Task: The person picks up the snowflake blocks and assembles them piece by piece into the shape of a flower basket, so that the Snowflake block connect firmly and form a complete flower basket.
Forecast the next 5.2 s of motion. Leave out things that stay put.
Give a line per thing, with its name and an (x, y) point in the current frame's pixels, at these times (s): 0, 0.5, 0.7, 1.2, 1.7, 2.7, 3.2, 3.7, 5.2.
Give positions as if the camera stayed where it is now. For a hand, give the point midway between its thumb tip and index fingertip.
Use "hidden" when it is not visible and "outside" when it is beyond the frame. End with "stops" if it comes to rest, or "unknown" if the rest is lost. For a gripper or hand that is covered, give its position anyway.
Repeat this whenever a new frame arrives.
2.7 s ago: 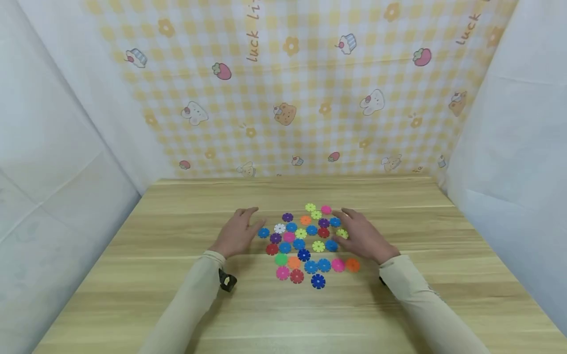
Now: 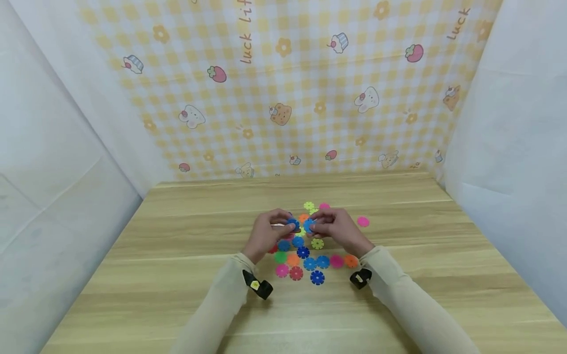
light blue snowflake block: (293, 225) (296, 224) (296, 224) (295, 223) (289, 219) (281, 215) (296, 217) (301, 219) hidden
light blue snowflake block: (309, 226) (307, 225) (307, 225) (300, 225) (296, 218) (289, 225) (295, 227) (299, 229) (292, 227)
light blue snowflake block: (323, 262) (323, 262) (323, 262) (323, 262) (323, 262) (315, 243) (307, 223) (309, 225) hidden
right hand: (307, 224) (305, 223) (305, 223) (300, 221) (311, 242) (313, 244) (304, 220) (304, 221) (306, 260)

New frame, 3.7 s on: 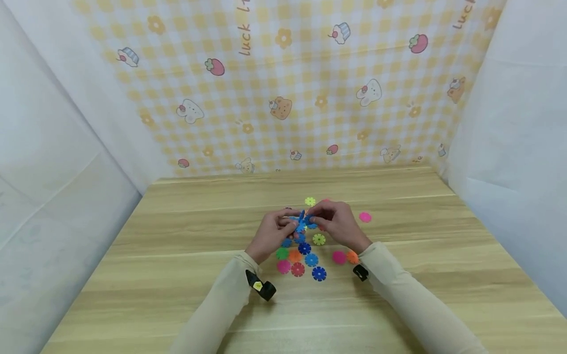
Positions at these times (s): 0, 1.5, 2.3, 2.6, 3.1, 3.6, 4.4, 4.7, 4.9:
light blue snowflake block: (312, 260) (312, 260) (310, 261) (316, 243) (309, 221) (308, 220) hidden hidden hidden
right hand: (305, 218) (308, 257) (307, 264) (307, 253) (306, 220) (303, 217) (309, 222) stops

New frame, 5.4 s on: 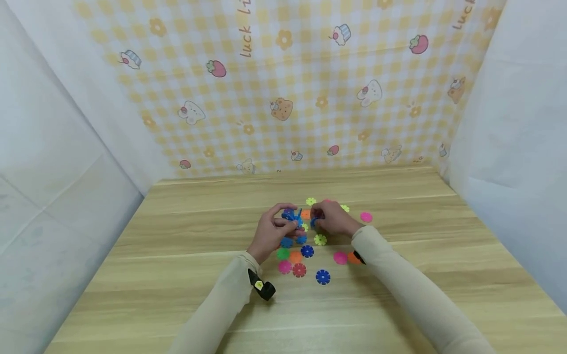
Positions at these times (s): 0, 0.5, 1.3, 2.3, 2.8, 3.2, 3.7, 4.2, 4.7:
light blue snowflake block: (301, 239) (301, 239) (301, 239) (301, 239) (301, 239) (303, 238) (307, 228) (305, 220) (302, 219)
right hand: (311, 223) (308, 214) (301, 215) (305, 217) (299, 239) (297, 241) (305, 230) (302, 219) (300, 218)

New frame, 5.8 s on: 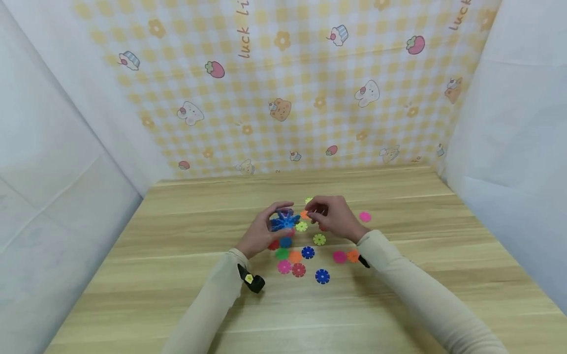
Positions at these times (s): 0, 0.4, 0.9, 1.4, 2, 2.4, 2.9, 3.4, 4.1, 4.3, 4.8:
yellow snowflake block: (320, 239) (320, 239) (318, 240) (315, 237) (303, 221) (302, 221) (303, 223) (303, 223) (294, 217) stops
right hand: (303, 215) (314, 229) (317, 242) (312, 235) (302, 220) (300, 221) (299, 221) (299, 220) (303, 252) (303, 255) (304, 243)

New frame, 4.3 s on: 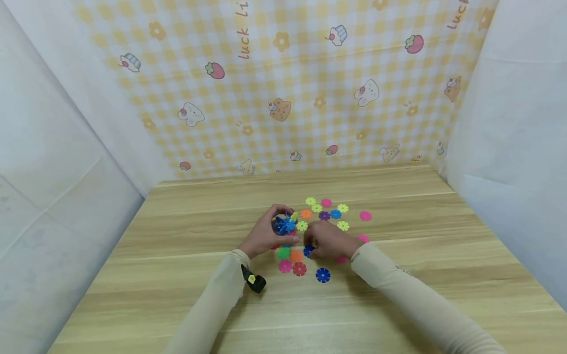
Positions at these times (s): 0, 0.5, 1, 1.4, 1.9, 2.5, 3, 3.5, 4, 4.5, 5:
light blue snowflake block: (288, 227) (288, 229) (291, 230) (292, 227) (291, 233) (284, 224) (285, 227) (286, 228) (290, 230) (292, 230) (300, 232)
yellow snowflake block: (294, 217) (293, 218) (297, 220) (296, 218) (295, 222) (281, 215) (283, 216) (283, 217) (289, 219) (291, 218) (290, 223)
dark blue snowflake block: (308, 251) (309, 243) (304, 223) (303, 223) (301, 226) (289, 217) hidden hidden hidden hidden hidden
dark blue snowflake block: (323, 275) (323, 275) (323, 275) (323, 275) (323, 275) (323, 275) (323, 277) (316, 263) (304, 226) (301, 222) (306, 223)
right hand: (303, 254) (304, 243) (301, 224) (298, 224) (299, 230) (314, 278) (314, 283) (311, 267) (301, 229) stops

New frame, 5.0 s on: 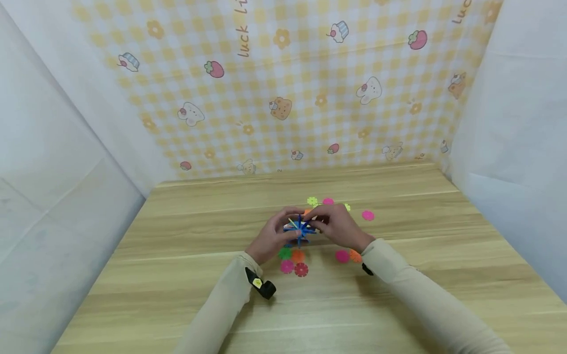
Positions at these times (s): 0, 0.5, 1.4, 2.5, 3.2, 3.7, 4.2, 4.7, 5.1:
light blue snowflake block: (301, 232) (295, 225) (297, 227) (298, 227) (300, 227) (301, 228) (299, 231) (293, 232) (289, 228)
pink snowflake block: (342, 256) (342, 256) (323, 237) (310, 216) (312, 217) (313, 219) (310, 220) (297, 211) (288, 207)
right hand: (303, 224) (333, 251) (321, 239) (308, 215) (309, 218) (311, 219) (306, 215) (322, 228) (348, 257)

